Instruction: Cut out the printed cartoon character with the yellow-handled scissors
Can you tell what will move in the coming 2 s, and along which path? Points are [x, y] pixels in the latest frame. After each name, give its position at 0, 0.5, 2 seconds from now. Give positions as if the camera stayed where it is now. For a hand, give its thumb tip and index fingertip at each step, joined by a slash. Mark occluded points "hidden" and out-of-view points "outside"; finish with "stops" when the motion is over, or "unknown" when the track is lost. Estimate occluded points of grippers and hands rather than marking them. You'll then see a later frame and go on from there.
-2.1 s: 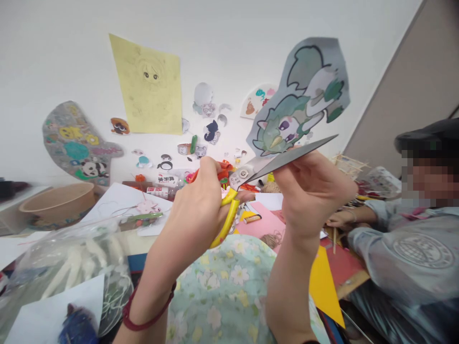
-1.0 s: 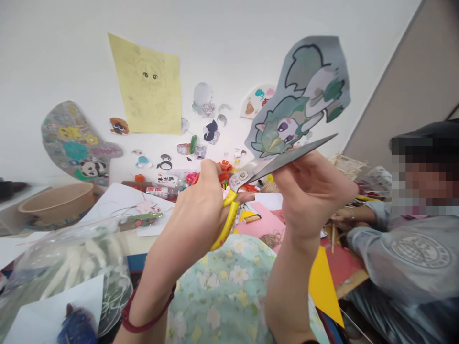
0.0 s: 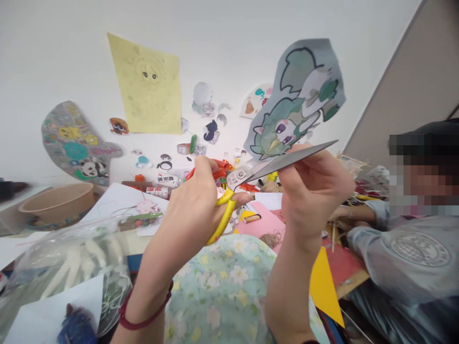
left hand: [238, 191]/[217, 176] [244, 189]/[219, 174] [247, 188]/[220, 180]

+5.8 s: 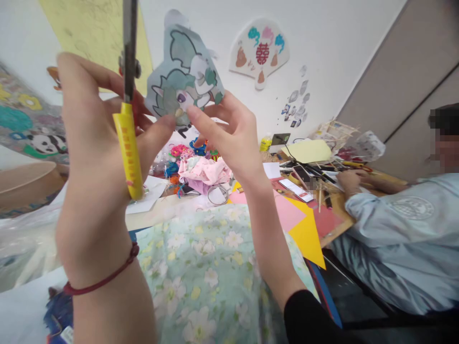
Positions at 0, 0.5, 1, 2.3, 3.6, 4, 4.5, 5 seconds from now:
scissors with yellow and red handles: [129, 72] [144, 79] [139, 81] [105, 56] [182, 113] [182, 114] [188, 119] [198, 122]
paper with green cartoon character: [184, 84] [197, 94] [201, 108] [198, 122] [244, 103] [239, 108] [243, 109] [254, 109]
left hand: [173, 137]/[135, 93] [182, 131]/[136, 103] [184, 131]/[131, 104] [171, 114]/[110, 92] [193, 135]/[142, 103] [193, 140]/[146, 106] [203, 142]/[157, 114] [206, 148]/[166, 119]
right hand: [183, 106]/[194, 104] [190, 111]/[201, 122] [192, 121]/[202, 133] [188, 126]/[194, 126] [229, 86]/[237, 89] [218, 100]/[227, 103] [228, 96]/[232, 99] [237, 101]/[244, 69]

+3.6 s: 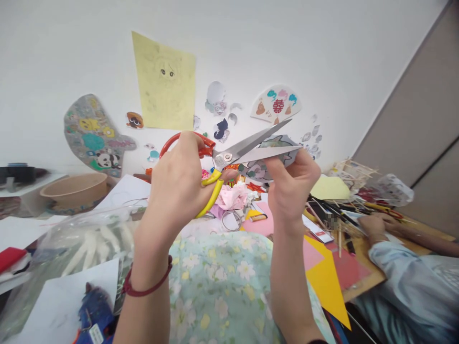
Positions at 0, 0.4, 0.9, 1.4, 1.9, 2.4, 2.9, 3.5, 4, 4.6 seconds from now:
scissors with yellow and red handles: [227, 158] [227, 158] [231, 162] [238, 165] [237, 164] [236, 162] [236, 162] [236, 159] stops
left hand: [232, 171]/[205, 151] [231, 175]/[207, 153] [239, 178]/[213, 157] [240, 182]/[218, 161] [246, 180]/[218, 160] [238, 180]/[215, 159] [238, 179]/[213, 161] [241, 176]/[212, 160] [237, 176]/[216, 157] [238, 177]/[216, 157]
right hand: [263, 149]/[267, 150] [254, 155]/[260, 157] [261, 154]/[263, 156] [267, 158]/[274, 145] [269, 160]/[276, 146] [265, 158]/[273, 142] [266, 159]/[272, 149] [265, 153]/[269, 157] [264, 152]/[263, 160] [263, 153]/[263, 165]

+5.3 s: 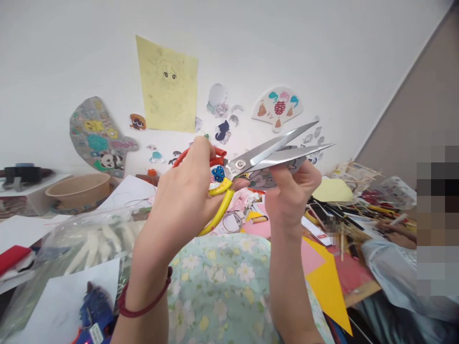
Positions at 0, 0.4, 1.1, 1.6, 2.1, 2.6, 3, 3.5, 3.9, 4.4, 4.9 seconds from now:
paper with green cartoon character: [276, 170] [278, 172] [283, 172] [285, 174] [286, 174] [285, 172] [287, 171] [284, 170] [284, 172] [288, 173] [292, 173]
left hand: [241, 178]/[216, 162] [241, 180]/[217, 165] [241, 180]/[214, 171] [238, 180]/[215, 172] [234, 183]/[216, 172] [237, 182]/[216, 171] [244, 180]/[216, 167] [244, 185]/[218, 166] [243, 188]/[217, 170] [247, 189]/[221, 169] [249, 187]/[223, 172]
right hand: [270, 161]/[271, 162] [274, 161]/[276, 158] [275, 163]/[281, 165] [277, 166]/[282, 167] [277, 168]/[282, 170] [278, 164]/[282, 161] [280, 160]/[287, 178] [271, 165]/[273, 168] [270, 166]/[272, 170] [275, 166]/[277, 165] [281, 166]/[282, 166]

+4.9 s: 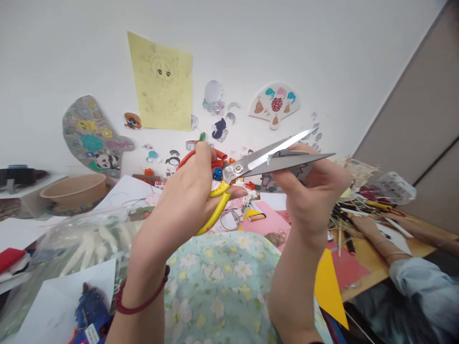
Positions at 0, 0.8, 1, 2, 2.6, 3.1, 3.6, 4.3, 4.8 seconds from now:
scissors with yellow and red handles: [237, 169] [238, 163] [234, 160] [225, 155] [220, 153] [217, 157] [219, 158] [221, 160] [222, 161]
paper with green cartoon character: [284, 169] [284, 166] [275, 165] [260, 155] [251, 154] [248, 160] [248, 164] stops
left hand: [242, 184]/[216, 169] [240, 180]/[214, 166] [237, 179]/[212, 160] [233, 170]/[200, 157] [224, 168]/[196, 156] [228, 173]/[192, 158] [227, 173]/[195, 158] [224, 177]/[199, 160] [230, 176]/[200, 161]
right hand: [272, 162]/[273, 161] [273, 157]/[273, 161] [276, 152]/[270, 166] [259, 149]/[270, 124] [257, 148]/[256, 142] [254, 151]/[258, 148] [250, 155]/[254, 148] [251, 157]/[259, 148] [252, 156]/[261, 147]

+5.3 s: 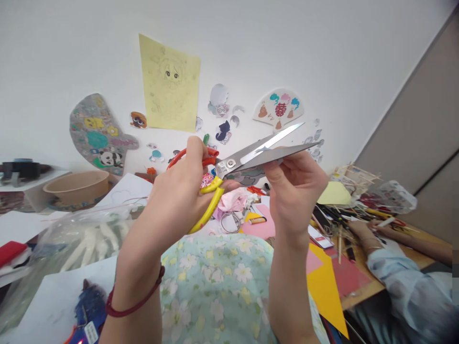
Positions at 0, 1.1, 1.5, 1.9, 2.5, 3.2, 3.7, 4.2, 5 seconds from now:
scissors with yellow and red handles: [230, 164] [234, 166] [234, 167] [232, 168] [233, 170] [216, 152] [217, 140] [206, 133] [194, 133]
paper with green cartoon character: [260, 169] [266, 171] [267, 172] [266, 173] [271, 174] [271, 173] [252, 173] [251, 159] [258, 154]
left hand: [237, 179]/[208, 165] [230, 181]/[208, 169] [227, 182]/[207, 169] [225, 181]/[204, 171] [228, 185]/[202, 172] [225, 166]/[197, 161] [242, 169]/[210, 159] [233, 147]/[201, 154] [233, 150]/[195, 151]
right hand: [262, 161]/[271, 153] [269, 160]/[276, 153] [269, 161]/[278, 154] [268, 162]/[276, 153] [273, 163]/[279, 155] [267, 161]/[267, 152] [246, 170]/[250, 139] [248, 169]/[262, 131] [277, 168]/[270, 129]

